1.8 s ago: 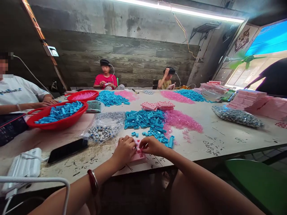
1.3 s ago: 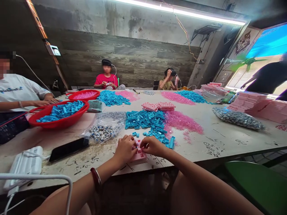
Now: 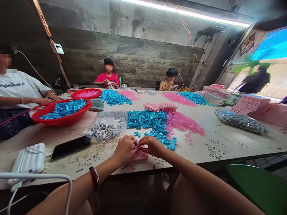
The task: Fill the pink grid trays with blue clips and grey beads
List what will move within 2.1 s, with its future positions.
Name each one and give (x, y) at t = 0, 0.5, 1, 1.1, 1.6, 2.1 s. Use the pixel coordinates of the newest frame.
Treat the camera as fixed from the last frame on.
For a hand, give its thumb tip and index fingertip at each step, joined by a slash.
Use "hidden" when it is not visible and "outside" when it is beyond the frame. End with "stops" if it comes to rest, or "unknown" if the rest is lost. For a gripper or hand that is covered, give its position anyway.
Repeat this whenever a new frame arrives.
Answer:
pink grid tray: (139, 153) (138, 153) (136, 154) (135, 154) (136, 153) (133, 151)
left hand: (138, 148)/(137, 147) (137, 147)/(138, 146) (138, 147)/(137, 149) (137, 147)/(137, 149) (137, 147)/(138, 148) (129, 142)/(133, 140)
right hand: (139, 149)/(137, 149) (139, 148)/(137, 149) (138, 148)/(139, 150) (138, 148)/(139, 150) (139, 147)/(139, 151) (142, 141)/(140, 142)

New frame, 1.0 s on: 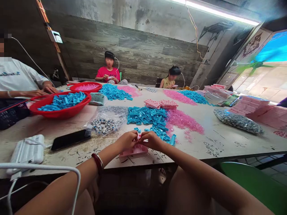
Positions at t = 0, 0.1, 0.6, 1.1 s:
left hand: (138, 142)/(137, 144) (137, 142)/(137, 144) (137, 142)/(137, 144) (129, 137)/(133, 135)
right hand: (138, 143)/(139, 145) (138, 143)/(139, 145) (139, 142)/(139, 146) (143, 136)/(140, 138)

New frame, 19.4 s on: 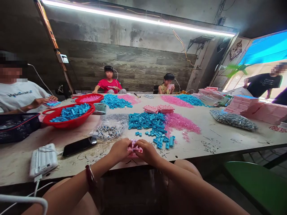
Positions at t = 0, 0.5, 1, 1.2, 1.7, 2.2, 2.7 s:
right hand: (136, 151)/(134, 148) (135, 151)/(133, 150) (136, 151)/(133, 152) (135, 151)/(134, 152) (134, 151)/(136, 156) (134, 151)/(136, 155) (134, 152)/(135, 154)

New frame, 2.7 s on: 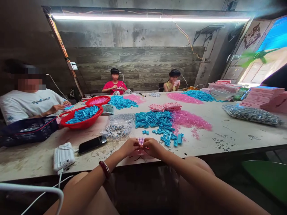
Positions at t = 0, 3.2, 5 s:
left hand: (142, 149)/(141, 150) (141, 143)/(143, 136) unknown
right hand: (142, 149)/(143, 152) (141, 145)/(143, 146) (139, 145)/(138, 143)

